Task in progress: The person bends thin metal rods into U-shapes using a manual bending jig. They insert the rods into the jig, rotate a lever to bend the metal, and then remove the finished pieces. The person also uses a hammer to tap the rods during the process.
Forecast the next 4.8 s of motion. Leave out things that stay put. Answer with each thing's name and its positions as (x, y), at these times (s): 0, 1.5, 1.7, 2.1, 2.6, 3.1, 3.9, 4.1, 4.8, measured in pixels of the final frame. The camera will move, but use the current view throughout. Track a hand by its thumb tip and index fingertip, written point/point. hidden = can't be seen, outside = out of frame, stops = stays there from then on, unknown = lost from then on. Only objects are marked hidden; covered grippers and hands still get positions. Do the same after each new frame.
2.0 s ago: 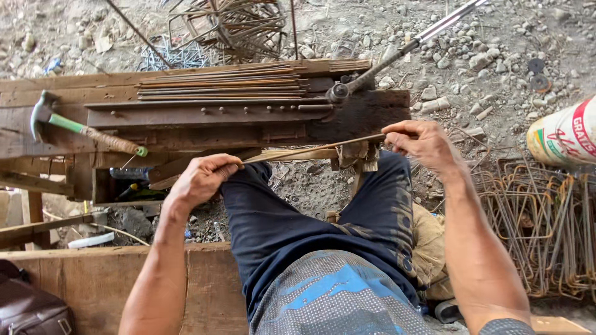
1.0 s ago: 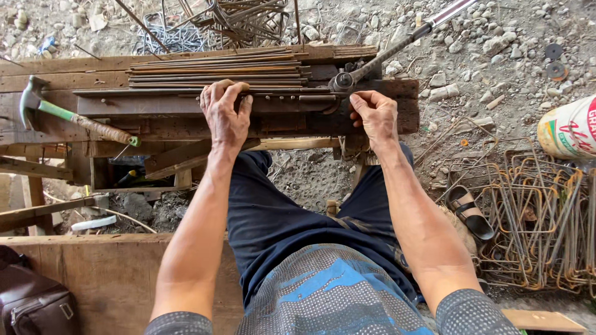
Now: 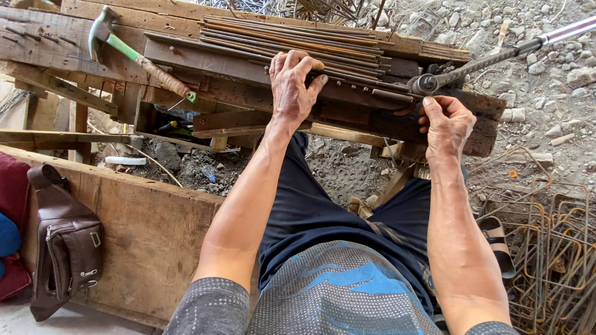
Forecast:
long metal bending lever: (540, 42) (537, 43) (537, 49) (540, 53) (571, 112) (521, 230) (593, 161) outside outside
thin metal rod: (354, 81) (362, 78) (361, 78) (357, 80) (353, 82) (352, 79) (356, 85) (400, 58) (509, 100)
left hand: (327, 78)/(322, 69) (328, 71)/(328, 73) (327, 69)/(329, 71) (324, 71)/(328, 69) (322, 76)/(325, 75) (327, 86)/(324, 71) (325, 75)/(323, 80) (366, 103)/(372, 103) (377, 157)/(386, 149)
right hand: (427, 97)/(428, 102) (558, 25)/(540, 46) (544, 51)/(544, 55) (542, 59)/(549, 65) (560, 103)/(584, 120) (496, 218)/(513, 241) (523, 165)/(573, 134) (488, 150)/(493, 133) (524, 158)/(517, 153)

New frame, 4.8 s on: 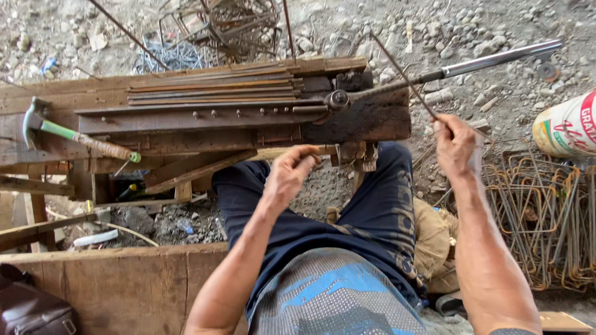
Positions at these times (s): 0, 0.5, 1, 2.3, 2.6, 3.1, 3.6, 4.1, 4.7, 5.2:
long metal bending lever: (444, 73) (444, 73) (444, 73) (436, 53) (454, 110) (451, 161) (452, 155) (453, 141) stops
thin metal rod: (410, 82) (328, 101) (334, 102) (331, 105) (333, 118) (329, 133) (329, 136) (328, 135) (338, 112) (328, 110)
left hand: (313, 158)/(319, 149) (277, 112)/(279, 103) (293, 116)/(292, 104) (288, 115)/(288, 104) (288, 116)/(288, 105) (296, 177)/(297, 166) (322, 195)/(329, 188) (332, 198)/(338, 188) (362, 191)/(358, 175) (364, 192)/(359, 189)
right hand: (434, 124)/(428, 122) (402, 102)/(400, 106) (392, 106)/(393, 105) (438, 64)/(454, 68) (446, 114)/(473, 122) (443, 162)/(460, 170) (445, 160)/(461, 166) (450, 145)/(461, 147) (442, 144)/(458, 131) (344, 164)/(345, 163)

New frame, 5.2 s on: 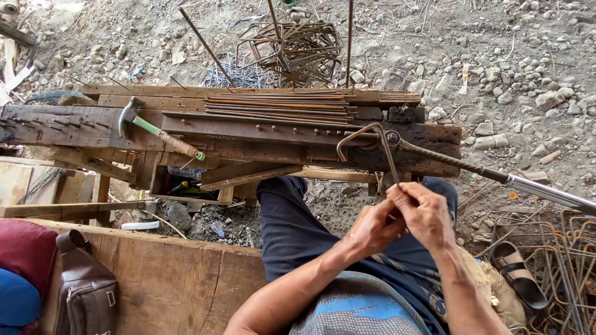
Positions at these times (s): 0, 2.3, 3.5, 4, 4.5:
long metal bending lever: (508, 180) (465, 95) (503, 140) (501, 201) (498, 203)
left hand: (409, 221)/(404, 217) (357, 163)/(343, 134) (347, 167)/(344, 128) (352, 168)/(346, 129) (342, 166)/(333, 135)
right hand: (391, 190)/(393, 190) (471, 100)/(461, 96) (492, 148)/(506, 143) (478, 199)/(501, 213) (480, 203)/(498, 213)

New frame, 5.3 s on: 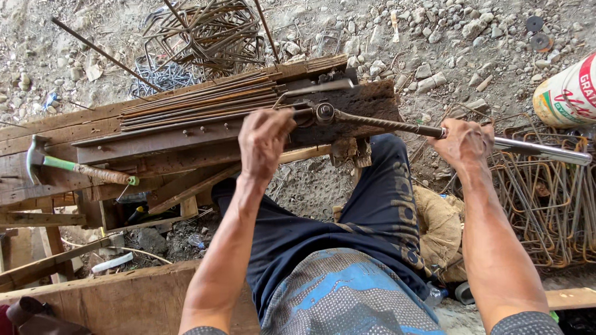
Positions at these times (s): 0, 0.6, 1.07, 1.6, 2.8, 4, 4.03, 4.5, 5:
long metal bending lever: (441, 133) (443, 116) (414, 51) (402, 37) (438, 147) (445, 127) (444, 127) (445, 109) (408, 45)
thin metal rod: (285, 95) (291, 114) (297, 108) (293, 112) (293, 108) (288, 92) (293, 103) (295, 112) (295, 114)
left hand: (294, 122)/(291, 110) (314, 145)/(309, 124) (314, 144)/(315, 124) (312, 145)/(315, 126) (316, 141)/(311, 149) (298, 120)/(299, 103) (306, 130)/(304, 113) (316, 144)/(306, 120) (315, 144)/(312, 121)
right hand: (424, 132)/(445, 142) (427, 116)/(447, 126) (412, 52)/(413, 49) (390, 49)/(412, 48) (427, 151)/(445, 155) (428, 128)/(447, 137) (429, 128)/(447, 136) (429, 111)/(448, 114) (416, 49)/(423, 51)

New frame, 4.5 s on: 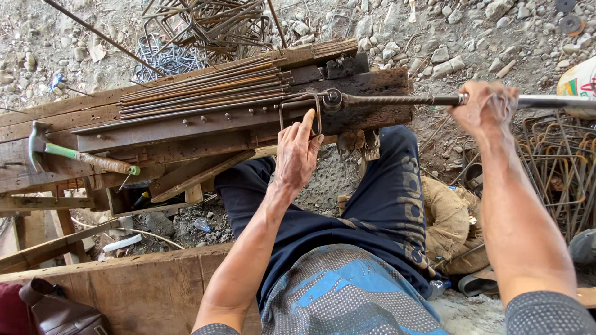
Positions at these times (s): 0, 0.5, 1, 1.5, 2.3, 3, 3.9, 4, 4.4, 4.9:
long metal bending lever: (461, 100) (425, 28) (418, 23) (442, 56) (450, 132) (430, 183) (452, 148) (452, 145) (453, 148) (457, 148)
thin metal rod: (300, 102) (300, 105) (298, 106) (295, 101) (298, 103) (301, 99) (141, 98) (124, 97) (57, 97) (79, 95)
left hand: (321, 137)/(312, 111) (321, 137)/(318, 113) (318, 134)/(318, 115) (320, 133)/(317, 111) (319, 130)/(320, 110) (323, 127)/(320, 110) outside unknown
right hand: (444, 101)/(464, 105) (434, 32)/(441, 35) (425, 20)/(431, 25) (438, 57)/(448, 65) (435, 129)/(457, 141) (417, 183)/(431, 197) (435, 146)/(457, 156) (435, 149)/(456, 157) (434, 147)/(458, 164) (436, 148)/(454, 157)

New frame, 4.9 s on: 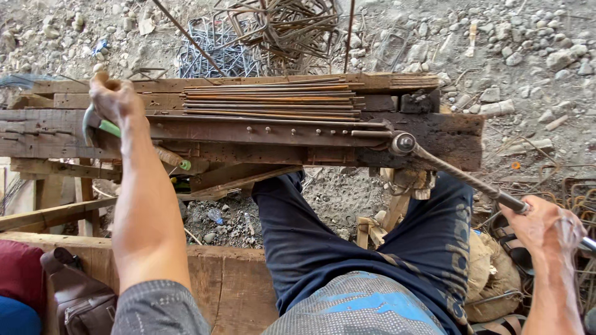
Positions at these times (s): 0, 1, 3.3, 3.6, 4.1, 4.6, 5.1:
long metal bending lever: (523, 207) (523, 204) (496, 75) (525, 97) (528, 183) (526, 187) (540, 121)
thin metal rod: hidden (279, 107) (335, 123) (334, 122) (332, 121) (335, 122) (340, 106)
left hand: (128, 83)/(118, 74) (274, 93)/(277, 87) (307, 127)/(308, 114) (306, 126)/(305, 117) (308, 128)/(306, 118) (308, 120)/(294, 126) (307, 123)/(303, 128)
right hand: (500, 202)/(516, 215) (509, 193)/(521, 216) (508, 71)/(521, 80) (512, 99)/(532, 106) (498, 182)/(534, 197) (504, 186)/(529, 200) (521, 137)/(543, 99)

